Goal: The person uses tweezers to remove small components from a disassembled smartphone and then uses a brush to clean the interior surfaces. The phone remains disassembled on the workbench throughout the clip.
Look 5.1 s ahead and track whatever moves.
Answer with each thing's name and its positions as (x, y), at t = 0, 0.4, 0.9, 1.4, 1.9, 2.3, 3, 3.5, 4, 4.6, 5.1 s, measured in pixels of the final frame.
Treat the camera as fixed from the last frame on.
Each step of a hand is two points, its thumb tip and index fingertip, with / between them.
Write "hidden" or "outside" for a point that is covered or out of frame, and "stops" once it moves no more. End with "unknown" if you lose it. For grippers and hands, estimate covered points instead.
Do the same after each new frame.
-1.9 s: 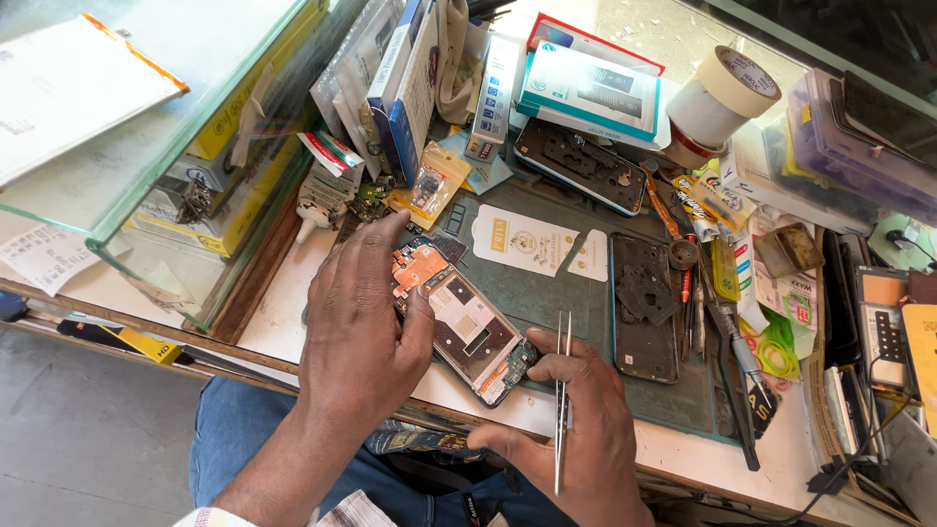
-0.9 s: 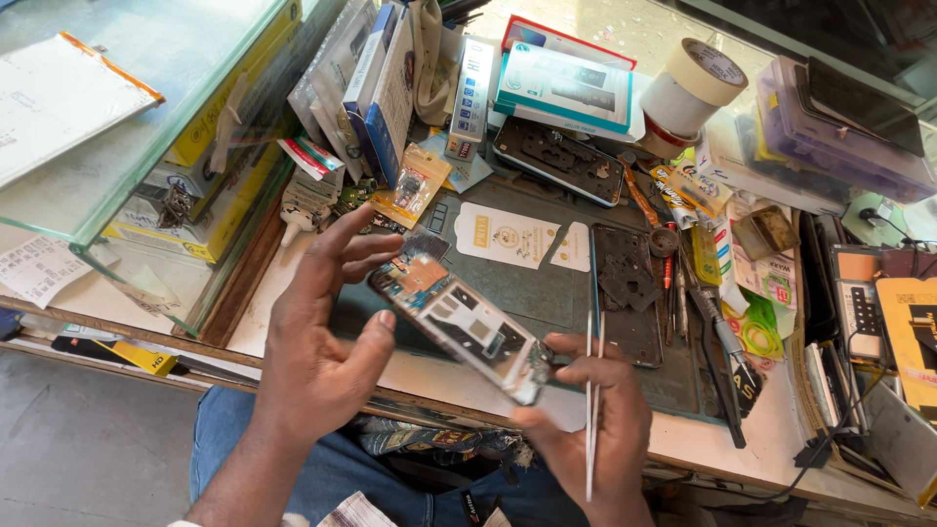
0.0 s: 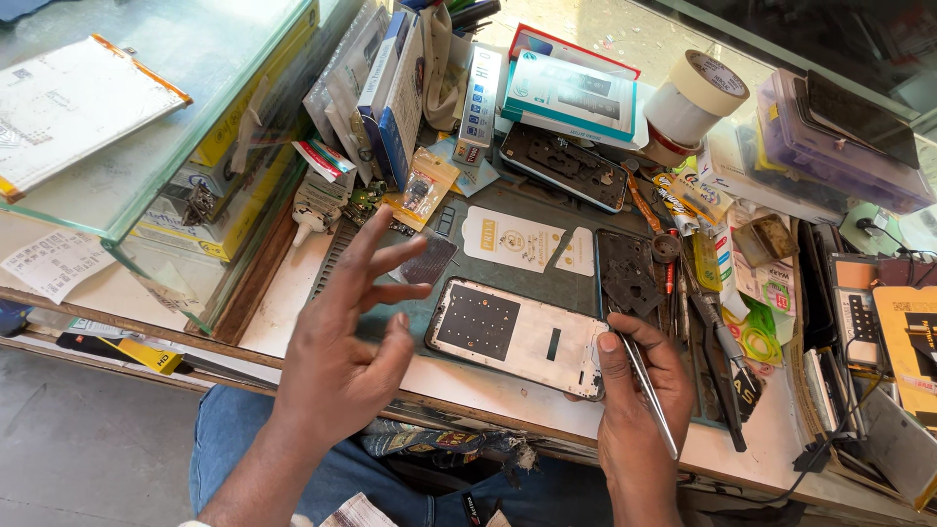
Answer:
disassembled smartphone chassis: (517, 338) (516, 346) (508, 351) stops
metal tweezers: (649, 392) (650, 389) (615, 402) (715, 403) (627, 408) (537, 309) (520, 314) (521, 306) (518, 307) (524, 299) (528, 294)
left hand: (393, 321)/(377, 207) (381, 335)/(383, 244) (430, 383)/(416, 332) (427, 379)/(417, 335) (429, 376)/(416, 334) (442, 376)/(422, 340) (444, 384)/(425, 353) stops
right hand: (608, 339)/(614, 321) (598, 341)/(603, 320) (578, 358)/(593, 337) (680, 359)/(684, 331) (584, 377)/(591, 350) (493, 322)/(493, 313) (466, 333)/(472, 320) (467, 315)/(477, 310) (460, 320)/(472, 314) (468, 310)/(477, 306) (473, 297)/(482, 294)

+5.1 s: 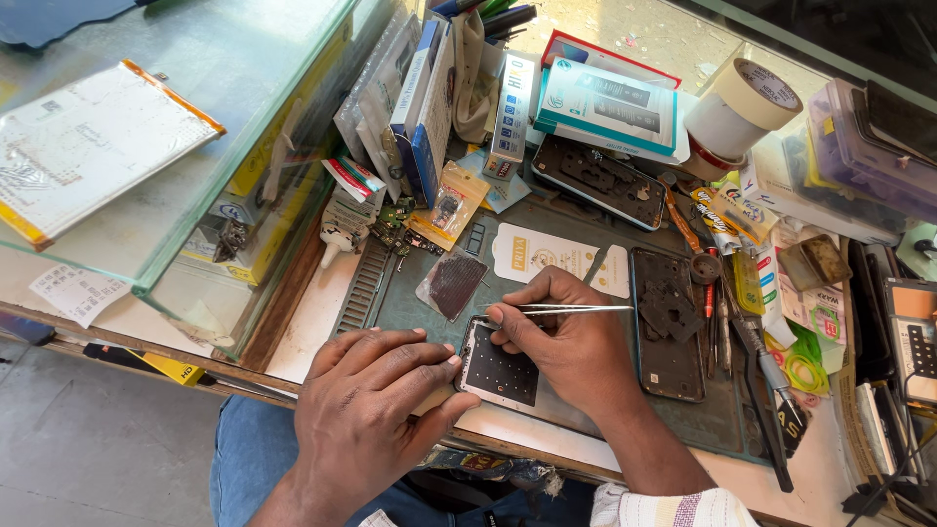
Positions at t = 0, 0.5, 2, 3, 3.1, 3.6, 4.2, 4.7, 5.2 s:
metal tweezers: (556, 309) (562, 312) (701, 418) (696, 399) (689, 390) (700, 391) (699, 392) (694, 432) (715, 428)
left hand: (473, 400)/(452, 367) (474, 392)/(467, 357) (463, 401)/(452, 364) (465, 394)/(455, 360) (464, 394)/(457, 361) (467, 391)/(459, 356) (557, 425)/(529, 319) (568, 437)/(538, 327) (574, 434)/(542, 325)
right hand: (499, 311)/(508, 308) (503, 311)/(516, 311) (642, 387)/(653, 384) (634, 371)/(643, 369) (626, 366)/(637, 365) (635, 367)/(645, 359) (640, 367)/(644, 365) (643, 390)/(658, 386) (654, 384)/(665, 384)

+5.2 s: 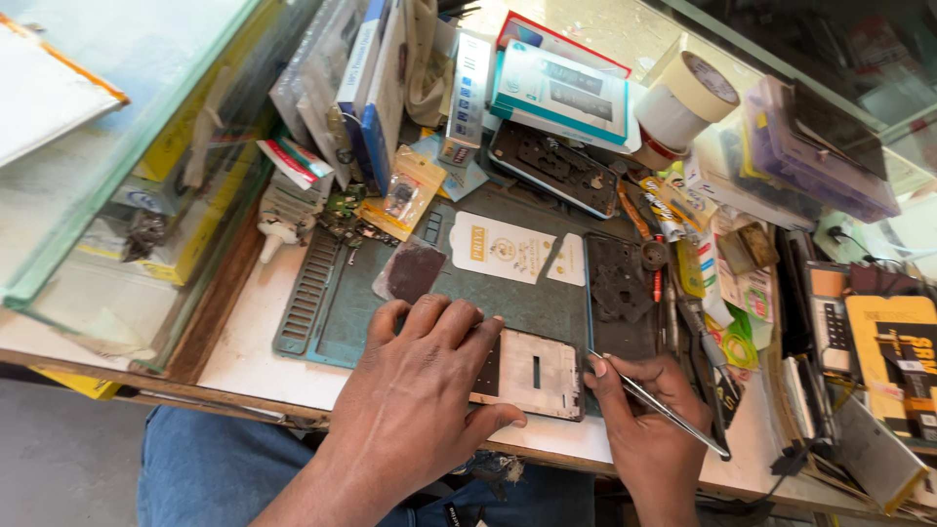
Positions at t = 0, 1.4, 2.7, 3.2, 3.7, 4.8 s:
disassembled smartphone chassis: (502, 369) (474, 370) (488, 383) (486, 384) (479, 379) (480, 376)
metal tweezers: (657, 404) (633, 375) (627, 369) (651, 416) (670, 435) (680, 434)
left hand: (528, 421)/(495, 313) (494, 426)/(470, 324) (512, 436)/(466, 375) (513, 439)/(469, 367) (505, 434)/(475, 334) (483, 439)/(481, 313)
right hand: (602, 366)/(612, 365) (578, 354)/(583, 347) (571, 349)/(580, 355) (585, 388)/(599, 397) (608, 407)/(616, 401) (642, 412)/(639, 397)

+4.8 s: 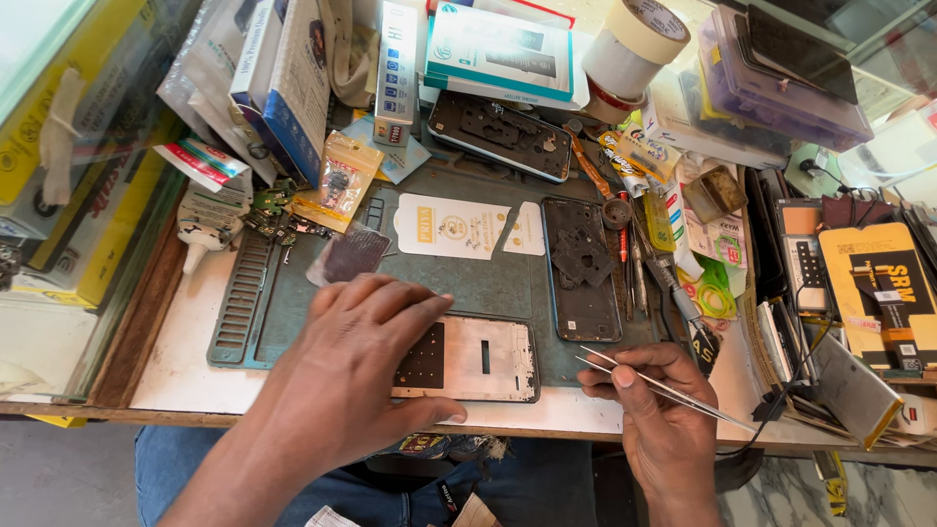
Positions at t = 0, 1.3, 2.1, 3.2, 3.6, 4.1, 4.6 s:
disassembled smartphone chassis: (448, 357) (438, 378) (440, 377) (444, 367) (443, 365) (443, 357) (444, 352)
metal tweezers: (663, 389) (619, 447) (610, 437) (513, 434) (465, 436) (473, 410) (472, 404)
left hand: (457, 419)/(443, 293) (383, 424)/(375, 307) (392, 421)/(377, 304) (349, 449)/(375, 307) (365, 440)/(375, 312) (368, 434)/(380, 308) (372, 432)/(381, 306)
right hand: (623, 372)/(621, 358) (561, 449)/(564, 432) (550, 443)/(553, 427) (447, 434)/(457, 416) (390, 441)/(401, 421) (397, 414)/(404, 402) (399, 402)/(406, 385)

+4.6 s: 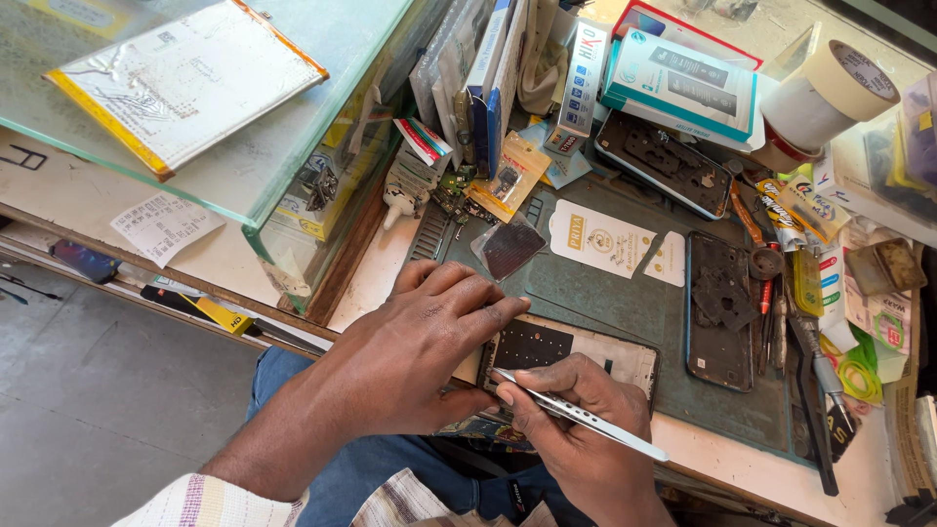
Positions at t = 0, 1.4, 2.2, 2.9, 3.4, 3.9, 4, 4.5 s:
disassembled smartphone chassis: (570, 359) (570, 361) (570, 360) (568, 364) (514, 368) (382, 361) (372, 354) (366, 356)
metal tweezers: (580, 416) (579, 415) (579, 415) (602, 407) (639, 332) stops
left hand: (486, 414)/(518, 300) (490, 411)/(518, 300) (487, 412)/(518, 302) (486, 416)/(518, 308) (445, 416)/(459, 308) (348, 274)/(373, 289) (350, 276)/(381, 294) (347, 282)/(379, 275)
right hand: (512, 394)/(521, 380) (508, 392)/(520, 383) (510, 389)/(520, 381) (540, 394)/(547, 391) (620, 352)/(636, 324) (768, 375)/(798, 365) (822, 393)/(851, 384) outside

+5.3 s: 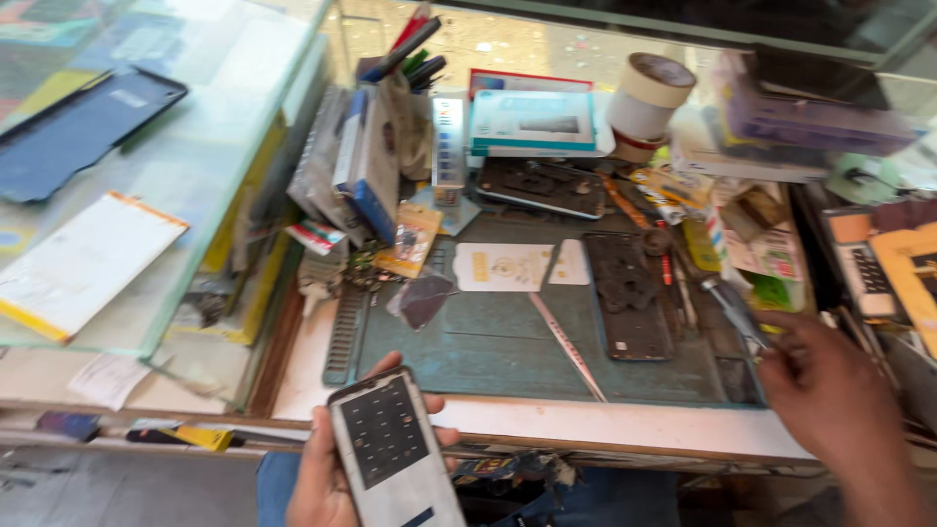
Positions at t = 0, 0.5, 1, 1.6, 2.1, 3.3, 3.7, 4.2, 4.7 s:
disassembled smartphone chassis: (395, 465) (445, 447) (435, 437) (447, 375) (482, 343) (509, 328) stops
black cleaning brush: (750, 331) (578, 394) (567, 465) (599, 425) (594, 428) (571, 423) (583, 424) (521, 416) (568, 417)
left hand: (309, 407)/(389, 364) (443, 357)/(468, 354) (443, 341)/(453, 343) (425, 301)/(440, 299) (485, 285)/(481, 263) (519, 285)/(507, 252) (516, 284)/(507, 252) (517, 274)/(512, 247) (520, 279)/(515, 252)
right hand: (768, 361)/(770, 324) (577, 407)/(560, 368) (569, 468)/(537, 451) (603, 437)/(579, 408) (620, 436)/(578, 413) (588, 438)/(546, 414) (587, 443)/(547, 417) (553, 433)/(519, 409) (585, 433)/(546, 409)

